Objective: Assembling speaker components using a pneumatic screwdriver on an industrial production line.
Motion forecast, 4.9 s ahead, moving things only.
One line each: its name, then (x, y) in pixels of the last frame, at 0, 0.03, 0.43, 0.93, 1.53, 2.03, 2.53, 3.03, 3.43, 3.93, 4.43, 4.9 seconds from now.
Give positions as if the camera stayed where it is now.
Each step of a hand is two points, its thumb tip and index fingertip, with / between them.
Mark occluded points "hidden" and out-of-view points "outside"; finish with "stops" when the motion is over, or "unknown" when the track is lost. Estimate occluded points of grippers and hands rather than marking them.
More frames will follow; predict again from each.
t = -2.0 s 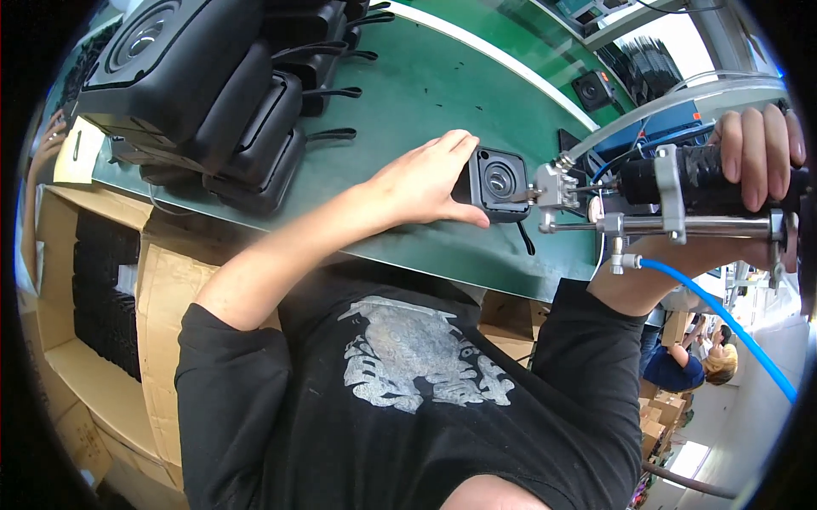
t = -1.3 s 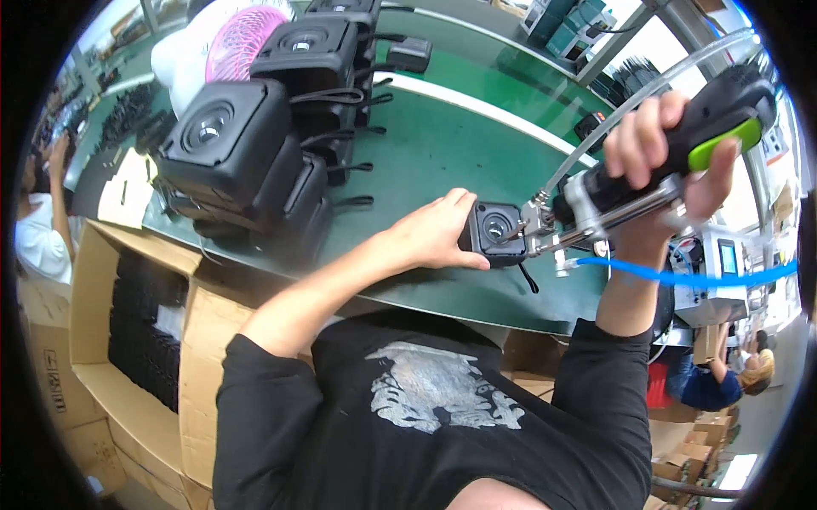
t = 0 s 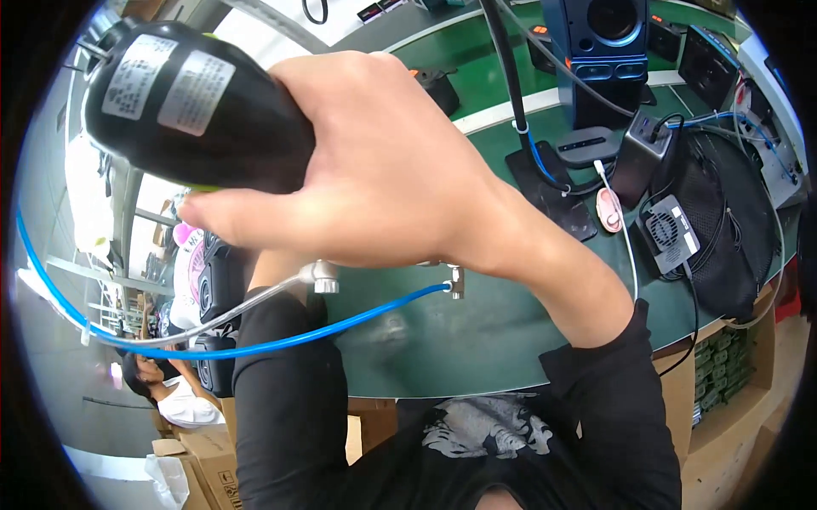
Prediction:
black pneumatic screwdriver: (223, 121) (219, 123) (202, 155) (353, 130) (305, 220) (319, 251) (451, 228) (349, 344) (353, 268) (286, 249) (301, 289) (326, 312)
black cube speaker with strap: hidden hidden (361, 136) (380, 254) (305, 378) (325, 364) (346, 360) (342, 361) (356, 358) (340, 366) (343, 365) (354, 358)
left hand: (453, 134)/(433, 104) (451, 135)/(431, 106) (483, 108)/(457, 64) (416, 276)/(366, 216) (447, 355)/(384, 280) (451, 340)/(414, 280) (453, 335)/(413, 274) (457, 343)/(411, 280) (466, 332)/(406, 264) (443, 343)/(406, 279) stops
right hand: (220, 223)/(279, 155) (219, 223)/(281, 153) (223, 232)/(280, 170) (273, 130)/(318, 117) (88, 131)/(181, 165) (204, 177)/(246, 213) unknown

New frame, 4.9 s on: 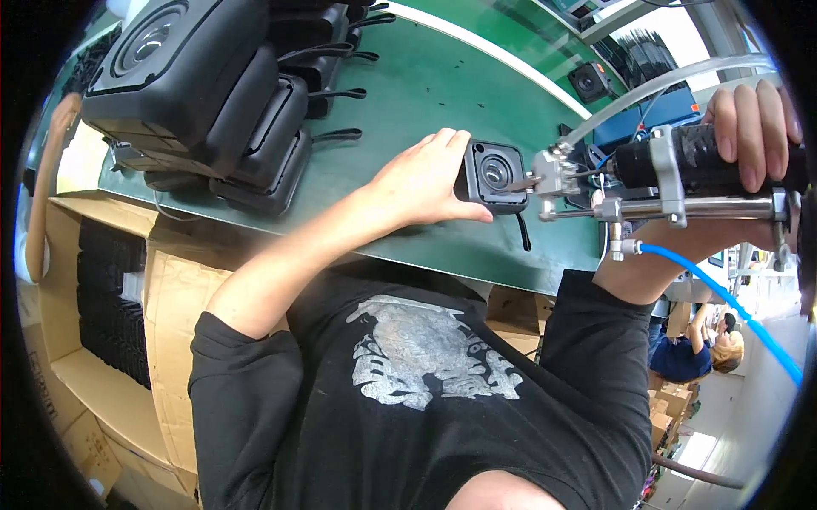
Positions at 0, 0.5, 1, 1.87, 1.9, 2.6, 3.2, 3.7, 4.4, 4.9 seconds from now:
black pneumatic screwdriver: (683, 162) (619, 162) (692, 134) (699, 69) (701, 72) (693, 114) (703, 128) (682, 123) (647, 90) (649, 89)
black cube speaker with strap: (492, 177) (493, 175) (499, 180) hidden hidden (573, 47) stops
black cube speaker with strap: (176, 70) (176, 70) (176, 70) (176, 70) (176, 70) (181, 66) (505, 182) (476, 177) (481, 181) (482, 181)
left hand: (481, 215)/(465, 138) (483, 218)/(466, 146) (480, 216)/(493, 125) (538, 54)/(536, 13) (534, 49)/(531, 7) (216, 90)/(116, 39) (486, 231)/(511, 123) (479, 223)/(484, 126) (477, 213)/(471, 142) (473, 214)/(471, 146)
right hand: (782, 229)/(768, 132) (764, 179)/(704, 122) (758, 95)/(720, 56) (703, 73)/(678, 45) (703, 70)/(681, 43) (720, 90)/(683, 80) (779, 119)/(738, 76) (793, 171)/(756, 103) (773, 109)/(722, 49) (769, 121)/(725, 53)

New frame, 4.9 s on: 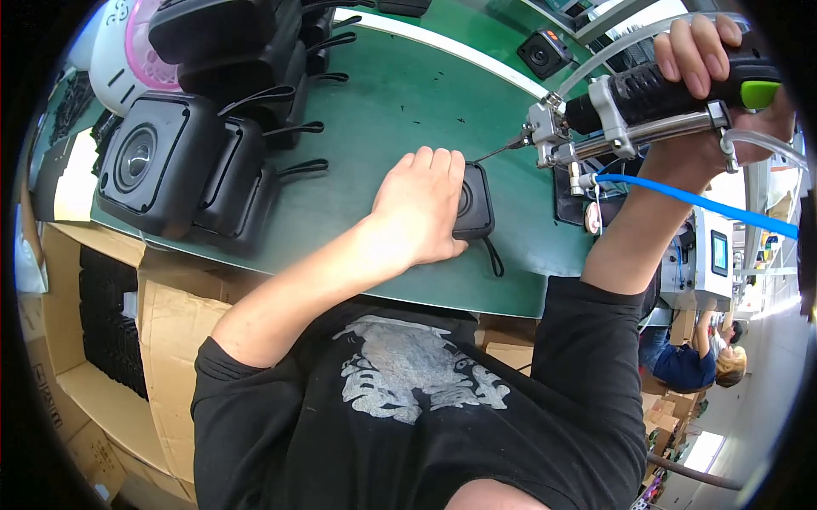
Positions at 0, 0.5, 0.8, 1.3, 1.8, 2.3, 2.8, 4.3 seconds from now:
black pneumatic screwdriver: (638, 97) (641, 102) (642, 102) (643, 108) (634, 96) (632, 99) (635, 96) (726, 115)
black cube speaker with strap: (461, 201) (461, 202) (460, 202) (460, 201) (459, 201) (458, 201) (459, 202) (476, 221)
left hand: (452, 237)/(447, 165) (450, 236)/(447, 164) (450, 237)/(445, 163) (455, 235)/(443, 167) (454, 237)/(445, 165) (449, 235)/(448, 160) (450, 235)/(450, 159) (493, 195)/(496, 199)
right hand: (781, 131)/(728, 49) (786, 148)/(731, 60) (786, 151)/(731, 63) (789, 154)/(734, 65) unknown

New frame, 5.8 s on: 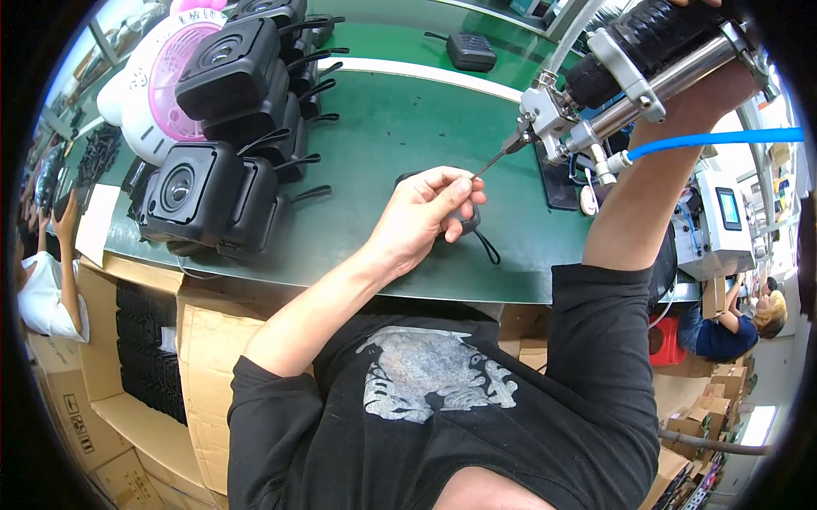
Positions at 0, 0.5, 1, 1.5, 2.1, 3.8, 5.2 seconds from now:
black pneumatic screwdriver: (642, 45) (627, 68) (566, 61) (549, 66) (655, 90) (639, 141) hidden
left hand: (466, 182)/(478, 186) (487, 196)/(494, 154) (453, 239)/(429, 168) (449, 239)/(432, 173) (457, 240)/(430, 157) (439, 239)/(415, 162) (449, 236)/(425, 161)

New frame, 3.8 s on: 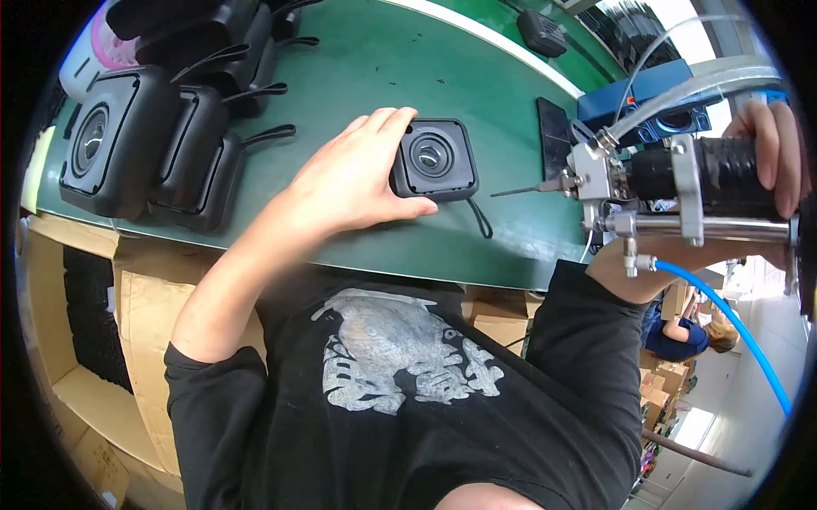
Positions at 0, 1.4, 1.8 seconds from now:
black pneumatic screwdriver: (709, 175) hidden (684, 75)
black cube speaker with strap: (433, 161) (447, 162) (458, 162)
left hand: (423, 204)/(408, 108) (435, 202)/(421, 108) (451, 206)/(434, 114)

